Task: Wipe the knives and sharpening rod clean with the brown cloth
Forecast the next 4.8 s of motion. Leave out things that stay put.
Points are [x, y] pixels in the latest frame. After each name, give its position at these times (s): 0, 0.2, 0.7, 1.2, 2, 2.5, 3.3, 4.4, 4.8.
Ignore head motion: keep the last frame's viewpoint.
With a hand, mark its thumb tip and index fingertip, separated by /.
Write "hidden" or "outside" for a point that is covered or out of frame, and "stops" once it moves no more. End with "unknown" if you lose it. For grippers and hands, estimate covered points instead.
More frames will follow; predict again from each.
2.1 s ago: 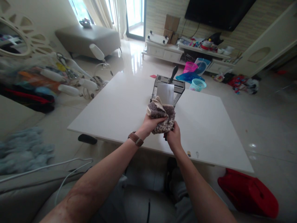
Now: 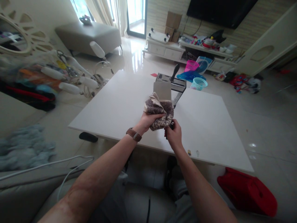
steel cleaver with black handle: [165, 101] [162, 99] [158, 112] [154, 114] [152, 116] [154, 116] stops
brown patterned cloth: [159, 111] [156, 109] [144, 103] [140, 100] [133, 99] [140, 101] stops
left hand: [166, 114]/[160, 109] [163, 110]/[157, 106] [150, 101]/[148, 100] [145, 98]/[141, 96] [137, 96]/[133, 95] [144, 100]/[140, 98] [144, 100]/[142, 98] stops
right hand: [166, 125]/[167, 123] [165, 125]/[166, 122] [164, 128]/[163, 125] [161, 127]/[159, 125] [165, 128]/[163, 126] [165, 128]/[163, 126] [165, 128]/[163, 126] stops

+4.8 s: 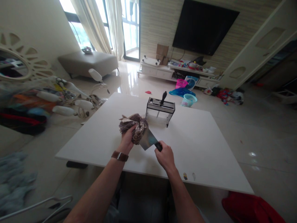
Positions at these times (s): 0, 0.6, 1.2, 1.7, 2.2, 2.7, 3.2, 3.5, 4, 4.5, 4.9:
steel cleaver with black handle: [148, 138] [148, 137] [146, 136] [149, 141] [149, 142] [149, 142] [148, 140] [148, 137] [148, 136] [150, 133] [152, 133]
left hand: [137, 124]/[135, 123] [137, 124]/[136, 123] [132, 122]/[130, 120] [137, 127]/[135, 124] [139, 125]/[135, 122] [138, 126]/[134, 122] [133, 123]/[130, 121] [133, 122]/[133, 121] [136, 123]/[133, 121] [140, 124]/[139, 123] [142, 127]/[139, 124]

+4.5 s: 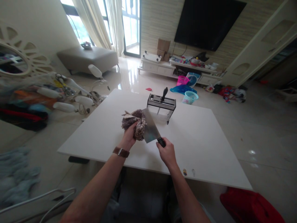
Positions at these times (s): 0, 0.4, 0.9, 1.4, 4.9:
steel cleaver with black handle: [150, 129] [152, 129] [153, 128] [151, 128] [157, 119]
brown patterned cloth: [135, 123] [138, 124] [139, 124] [137, 124] [151, 131]
left hand: [140, 121]/[139, 120] [143, 123]/[140, 121] [145, 123]/[144, 122] [142, 122]/[139, 120] [157, 132]/[151, 127]
right hand: [158, 142]/[157, 142] [158, 142]/[157, 141] [157, 141]/[157, 141] [157, 142]/[157, 141] [161, 140]/[164, 136]

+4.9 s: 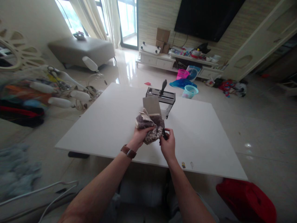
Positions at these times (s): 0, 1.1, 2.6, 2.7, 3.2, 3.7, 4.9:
steel cleaver with black handle: [155, 113] [150, 122] [144, 128] [143, 130] [148, 130] [158, 117] [143, 126]
brown patterned cloth: [150, 126] [134, 117] [124, 115] [122, 115] [121, 113] [134, 116] [121, 113]
left hand: [156, 126]/[150, 121] [139, 116]/[135, 114] [127, 112]/[125, 110] [126, 112]/[124, 110] [120, 108]/[123, 107] [126, 111]/[133, 110] [122, 109]/[124, 107]
right hand: [159, 134]/[163, 131] [159, 138]/[161, 134] [156, 141]/[157, 138] [155, 143]/[156, 141] [162, 136]/[161, 142] [158, 137]/[161, 136] [148, 143]/[151, 146]

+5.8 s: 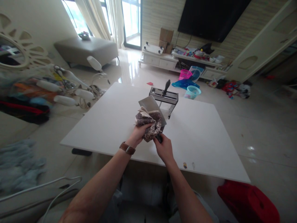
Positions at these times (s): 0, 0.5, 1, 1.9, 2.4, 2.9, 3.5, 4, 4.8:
steel cleaver with black handle: [154, 113] [152, 115] [151, 114] [152, 114] [152, 113] [149, 115] [149, 114] [150, 114] [147, 120]
brown patterned cloth: [150, 123] [144, 121] [148, 123] [149, 124] [150, 123] [142, 120] [148, 123] [148, 123] [132, 116]
left hand: [154, 123]/[151, 121] [148, 120]/[145, 117] [151, 122]/[150, 120] [153, 123]/[151, 121] [154, 124]/[150, 120] [146, 119]/[145, 117] [152, 123]/[150, 121] [152, 123]/[150, 121] [138, 114]/[136, 113]

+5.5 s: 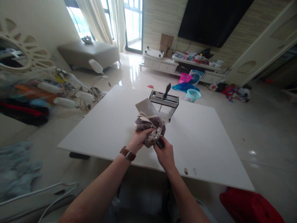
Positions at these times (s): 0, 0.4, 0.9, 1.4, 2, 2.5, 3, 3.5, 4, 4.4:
steel cleaver with black handle: [151, 118] [148, 125] [152, 118] [146, 121] [148, 120] [147, 121] stops
brown patterned cloth: [151, 128] [133, 120] [152, 129] [138, 122] [149, 130] stops
left hand: [155, 128]/[152, 126] [138, 118]/[136, 117] [157, 129]/[154, 126] [143, 121]/[140, 119] [152, 128]/[149, 126] stops
right hand: [154, 143]/[154, 139] [152, 147]/[152, 147] [156, 144]/[156, 139] [152, 145]/[152, 145] stops

